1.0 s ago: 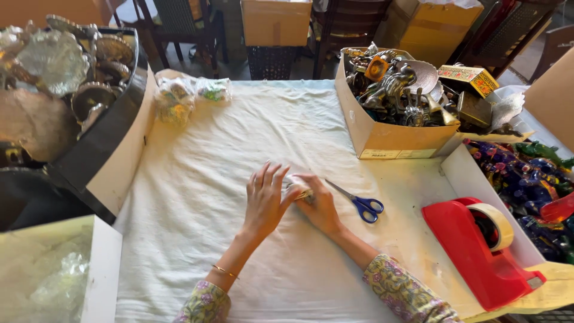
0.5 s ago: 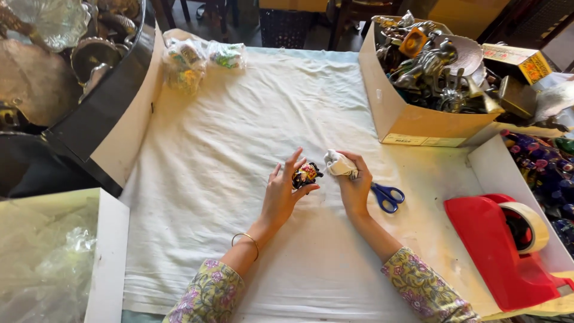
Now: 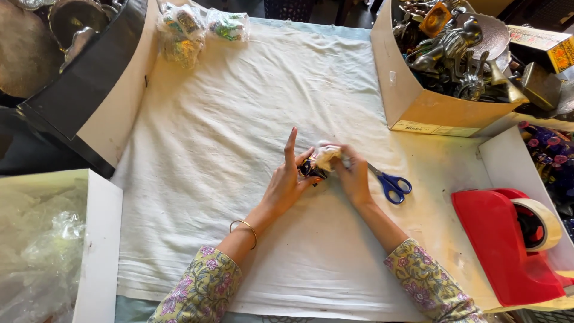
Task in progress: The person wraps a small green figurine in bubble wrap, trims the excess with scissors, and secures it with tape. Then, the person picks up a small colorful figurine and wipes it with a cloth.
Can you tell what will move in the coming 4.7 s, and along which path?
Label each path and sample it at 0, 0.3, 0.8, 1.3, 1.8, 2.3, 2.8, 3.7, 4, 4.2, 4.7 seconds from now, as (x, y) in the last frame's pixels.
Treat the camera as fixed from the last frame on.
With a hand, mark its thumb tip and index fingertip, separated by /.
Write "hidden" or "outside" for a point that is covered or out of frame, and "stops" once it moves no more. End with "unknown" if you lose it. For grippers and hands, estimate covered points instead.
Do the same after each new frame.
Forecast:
small dark colorful painted figurine: (311, 170) (312, 168) (312, 165) (312, 163) (312, 163) (310, 157) (318, 163) (308, 159) (303, 157) (308, 155) (307, 153)
small white wiping cloth: (326, 155) (314, 163) (339, 150) (334, 156) (337, 152) (340, 154) (340, 163) (328, 151) (318, 157) (329, 163) (323, 165)
left hand: (318, 177)/(291, 128) (305, 173)/(299, 131) (319, 175)/(298, 131) (318, 175)/(299, 132) (318, 174)/(302, 135) (317, 166)/(303, 142) (326, 180)/(320, 148) (313, 176)/(301, 143) (310, 173)/(305, 141) (311, 171)/(301, 139) (301, 166)/(300, 139)
right hand: (331, 159)/(326, 147) (317, 171)/(310, 148) (341, 157)/(346, 135) (335, 162)/(328, 149) (342, 155)/(337, 145) (332, 153)/(347, 143) (333, 162)/(331, 153) (338, 159)/(329, 147) (325, 170)/(318, 166) (333, 166)/(327, 161) (330, 172)/(321, 165)

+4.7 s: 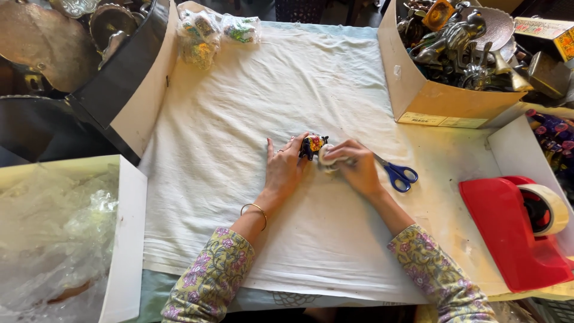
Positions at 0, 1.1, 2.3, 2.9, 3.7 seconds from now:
small white wiping cloth: (328, 157) (327, 154) (337, 153) (320, 156) (331, 145)
left hand: (308, 158)/(306, 132) (320, 169)/(321, 143) (331, 179)/(322, 136) (328, 178)/(331, 158) (326, 177)/(313, 136)
right hand: (336, 163)/(326, 157) (335, 160)/(328, 156) (348, 154)/(337, 139) (323, 172)/(312, 159) (342, 152)/(330, 135)

